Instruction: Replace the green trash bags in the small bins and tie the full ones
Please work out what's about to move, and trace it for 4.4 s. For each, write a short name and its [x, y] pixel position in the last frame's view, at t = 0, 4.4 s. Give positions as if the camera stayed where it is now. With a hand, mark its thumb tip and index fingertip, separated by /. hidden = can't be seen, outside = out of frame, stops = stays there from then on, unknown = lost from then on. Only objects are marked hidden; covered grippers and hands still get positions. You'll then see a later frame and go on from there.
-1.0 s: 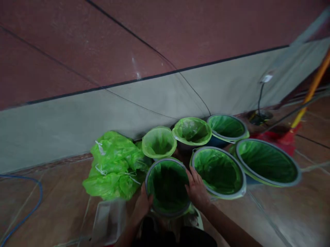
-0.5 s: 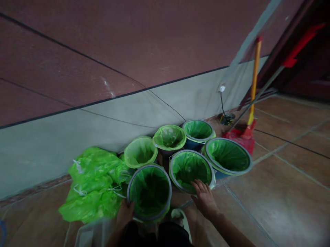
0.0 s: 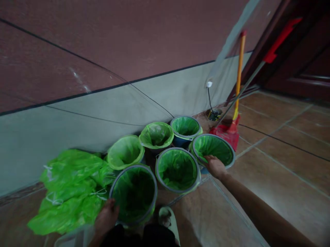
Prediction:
right hand: [206, 163]/[205, 160] [186, 129]/[188, 127]

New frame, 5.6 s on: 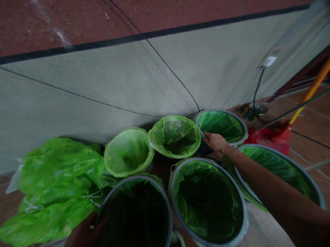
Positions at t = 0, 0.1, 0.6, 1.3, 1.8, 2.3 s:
gray-rimmed bin with green liner: [135, 215] [134, 216] [136, 223] stops
left hand: [106, 220]/[102, 223] [107, 220]/[101, 223] [103, 230]/[99, 232] [102, 233]/[98, 226] [104, 242]/[102, 229] outside/[103, 237]
right hand: [203, 139]/[203, 138] [204, 140]/[204, 136] [196, 240]/[192, 236] [205, 212]/[201, 201] [216, 167]/[214, 166] [190, 192]/[191, 182]

